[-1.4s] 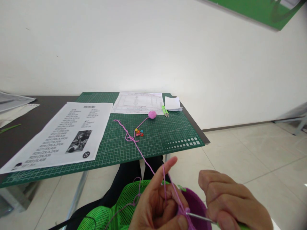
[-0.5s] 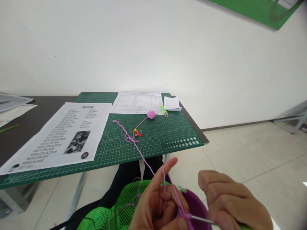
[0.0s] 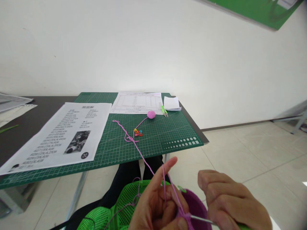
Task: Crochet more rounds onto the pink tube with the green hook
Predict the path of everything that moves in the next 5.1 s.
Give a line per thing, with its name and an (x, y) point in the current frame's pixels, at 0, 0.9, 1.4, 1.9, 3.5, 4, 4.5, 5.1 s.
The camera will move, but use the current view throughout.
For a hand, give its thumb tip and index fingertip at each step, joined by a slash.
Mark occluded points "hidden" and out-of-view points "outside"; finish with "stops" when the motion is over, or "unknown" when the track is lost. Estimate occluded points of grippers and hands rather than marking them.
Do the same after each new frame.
green crochet hook: (208, 216) (196, 206) (197, 216) (200, 209) (196, 211) (190, 201) (197, 212) (206, 220)
pink crocheted tube: (193, 210) hidden hidden (182, 201) hidden hidden (179, 203) (187, 202)

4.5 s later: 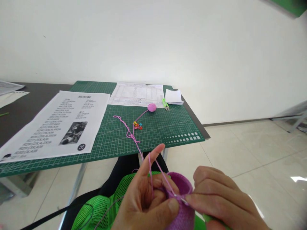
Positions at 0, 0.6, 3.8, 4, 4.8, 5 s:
green crochet hook: (201, 213) (212, 224) (201, 214) (202, 214) (208, 217) (210, 213)
pink crocheted tube: (180, 201) (189, 201) (189, 209) (189, 209) (193, 208) (189, 209)
left hand: (180, 195)/(160, 147) (189, 198)/(165, 147) (188, 200)/(158, 144) (192, 207)/(157, 145) (196, 213)/(171, 150) (193, 211)/(170, 150)
right hand: outside/(189, 207) (220, 213)/(209, 229) outside/(199, 216) unknown

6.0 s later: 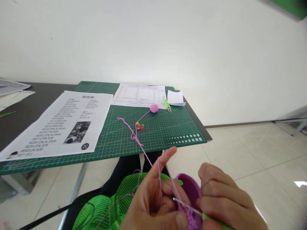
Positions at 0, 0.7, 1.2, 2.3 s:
green crochet hook: (204, 217) outside (224, 228) (215, 214)
pink crocheted tube: (189, 199) (201, 213) (199, 211) (195, 205)
left hand: (192, 213)/(174, 152) outside/(180, 162) (197, 227)/(182, 158) (200, 212)/(182, 159)
right hand: (206, 215)/(200, 218) (241, 218)/outside (237, 208)/outside (217, 203)/(209, 217)

